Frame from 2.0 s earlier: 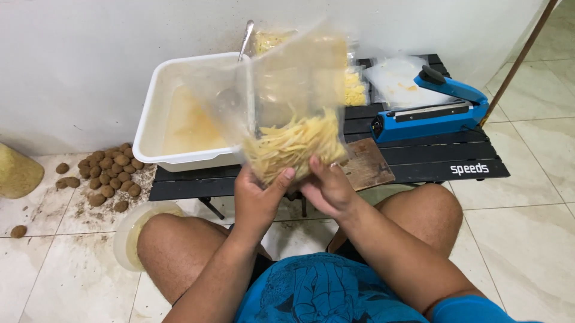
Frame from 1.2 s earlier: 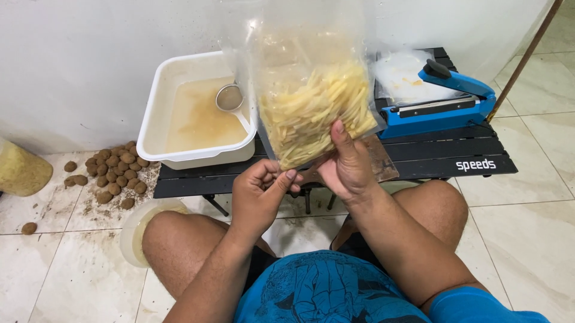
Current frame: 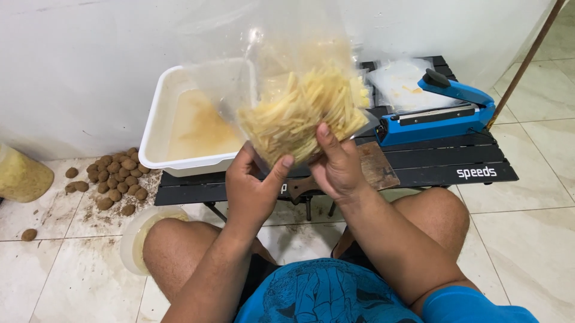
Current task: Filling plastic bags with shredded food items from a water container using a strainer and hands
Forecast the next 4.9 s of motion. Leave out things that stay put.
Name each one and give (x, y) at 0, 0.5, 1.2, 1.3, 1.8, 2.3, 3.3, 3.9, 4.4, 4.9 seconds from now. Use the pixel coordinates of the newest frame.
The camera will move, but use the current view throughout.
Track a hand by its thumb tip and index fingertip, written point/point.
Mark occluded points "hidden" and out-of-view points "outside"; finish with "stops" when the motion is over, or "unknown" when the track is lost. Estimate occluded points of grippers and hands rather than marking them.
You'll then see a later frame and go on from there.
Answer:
clear plastic bag of potato strips: (295, 97) (292, 111) (282, 107) (278, 107) (266, 103) (272, 107) (270, 92) (267, 92) (265, 88) (262, 87)
left hand: (292, 156)/(278, 145) (302, 164)/(267, 156) (243, 117)/(234, 110) (229, 108)/(228, 108) (173, 120)/(178, 122) (209, 177)/(195, 161) stops
right hand: (320, 130)/(315, 105) (314, 136)/(301, 109) (298, 128)/(286, 104) (296, 129)/(287, 108) (279, 122)/(282, 99) (280, 117)/(288, 101) (278, 101)/(282, 88) (275, 100)/(281, 86) (274, 97)/(279, 82) (273, 97)/(275, 81)

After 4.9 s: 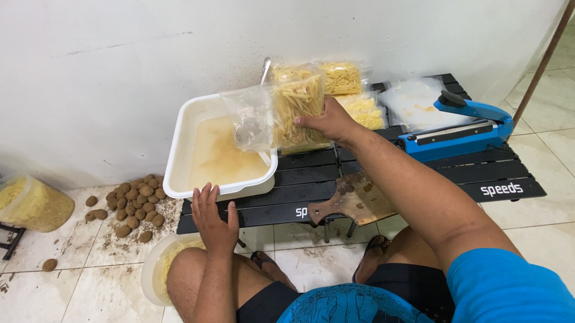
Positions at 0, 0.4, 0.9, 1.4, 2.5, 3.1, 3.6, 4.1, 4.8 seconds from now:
left hand: (232, 204)/(218, 187) (231, 204)/(218, 187) (231, 204)/(217, 187) (231, 203)/(218, 187) (231, 204)/(218, 187) (230, 204)/(217, 187) (230, 204)/(217, 188) (221, 171)/(221, 164) (245, 152)/(245, 148)
right hand: (293, 121)/(294, 106) (291, 120)/(293, 105) (292, 119)/(294, 106) (292, 116)/(293, 104) (291, 112)/(292, 98) stops

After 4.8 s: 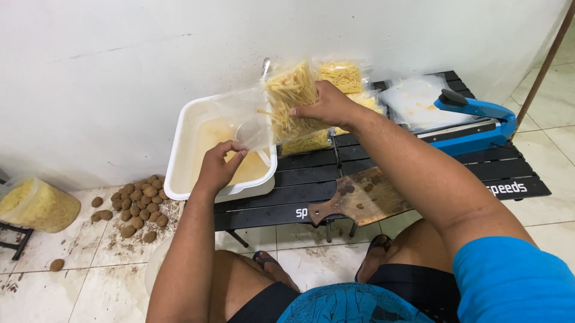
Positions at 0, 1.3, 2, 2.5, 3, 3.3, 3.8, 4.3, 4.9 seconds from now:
clear plastic bag of potato strips: (275, 106) (269, 103) (297, 114) (296, 122) (279, 129) (272, 130) (276, 116) (275, 117) (279, 118)
left hand: (246, 153)/(246, 150) (236, 153)/(235, 151) (261, 153)/(253, 142) (275, 164)/(262, 143) (271, 145)/(265, 137) (253, 142)/(251, 137) (192, 160)/(180, 154) (215, 168)/(207, 160) (215, 168)/(208, 161)
right hand: (288, 112)/(288, 101) (281, 109)/(281, 97) (307, 125)/(297, 118) (307, 135)/(297, 121) (287, 141)/(282, 125) (278, 139)/(280, 123) (277, 126)/(286, 114) (279, 121)/(284, 108) (282, 121)/(287, 110)

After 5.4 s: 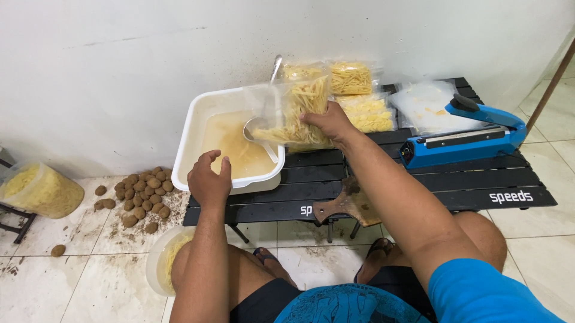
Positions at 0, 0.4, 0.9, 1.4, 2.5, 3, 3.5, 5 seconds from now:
clear plastic bag of potato strips: (292, 112) (294, 111) (297, 110) (304, 119) (323, 122) (325, 160) (310, 167) (304, 169)
left hand: (225, 159)/(219, 153) (225, 160)/(220, 154) (226, 159)/(221, 154) (270, 138)/(263, 126) (296, 133)/(301, 126) (304, 154)/(307, 145) (280, 174)/(284, 164) (287, 156)/(289, 151)
right hand: (296, 119)/(302, 109) (300, 117)/(305, 106) (302, 115)/(306, 106) (316, 130)/(308, 116) (336, 135)/(328, 122) (402, 162)/(401, 158) (427, 181)/(432, 187) (289, 122)/(289, 121)

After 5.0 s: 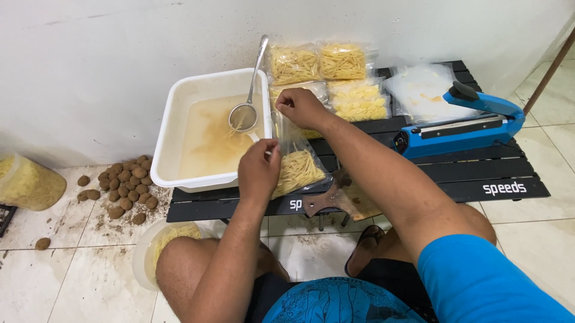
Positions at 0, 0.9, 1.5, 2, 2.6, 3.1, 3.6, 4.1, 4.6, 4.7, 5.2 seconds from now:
clear plastic bag of potato strips: (294, 161) (296, 162) (300, 163) (304, 165) (305, 169) (302, 169) (301, 170) (303, 170) (299, 170) (297, 170) (317, 178)
left hand: (275, 149)/(277, 143) (282, 132)/(278, 126) (290, 126)/(290, 122) (294, 178)/(285, 151) (289, 178)/(292, 178) (287, 178)/(290, 177) (287, 178)/(289, 177) (281, 176)/(284, 176) (270, 172)/(273, 171) (258, 166)/(262, 167) (251, 158)/(256, 160)
right hand: (277, 110)/(277, 109) (282, 118)/(281, 115) (294, 135)/(289, 132) (314, 191)/(310, 192) (326, 163)/(327, 159) (316, 162)/(316, 157) (305, 168)/(304, 167) (310, 147)/(305, 146) (316, 156)/(312, 152) (322, 141)/(320, 138) (355, 156)/(354, 155)

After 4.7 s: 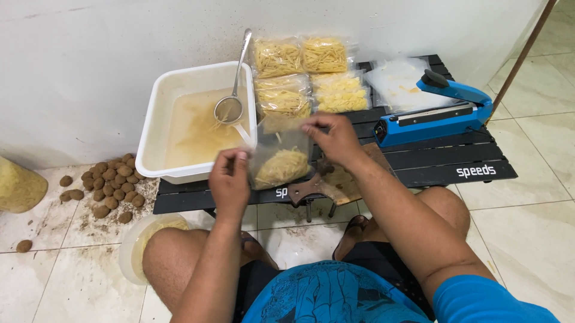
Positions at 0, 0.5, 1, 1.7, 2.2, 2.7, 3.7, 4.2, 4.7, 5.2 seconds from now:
clear plastic bag of potato strips: (280, 157) (297, 161) (296, 154) (243, 174) (247, 169) stops
long-handled metal strainer: (228, 109) (228, 109) (228, 109) (228, 109) (228, 109) (238, 112) (206, 105) (196, 155) (208, 151) (204, 126)
left hand: (241, 152)/(245, 153) (232, 141)/(238, 143) (242, 147)/(246, 148) (201, 166)/(202, 162) (191, 166)/(193, 163) (190, 166)/(191, 163) (189, 167)/(194, 163) (176, 171)/(175, 161) (173, 168)/(163, 158) (169, 169)/(157, 161)
right hand: (303, 127)/(301, 125) (330, 136)/(329, 136) (326, 123)/(325, 123) (257, 133)/(252, 129) (251, 101)/(253, 101) (257, 65)/(246, 58) (248, 93)/(248, 94) (239, 126)/(238, 130) (250, 125)/(246, 128) (255, 115)/(253, 116)

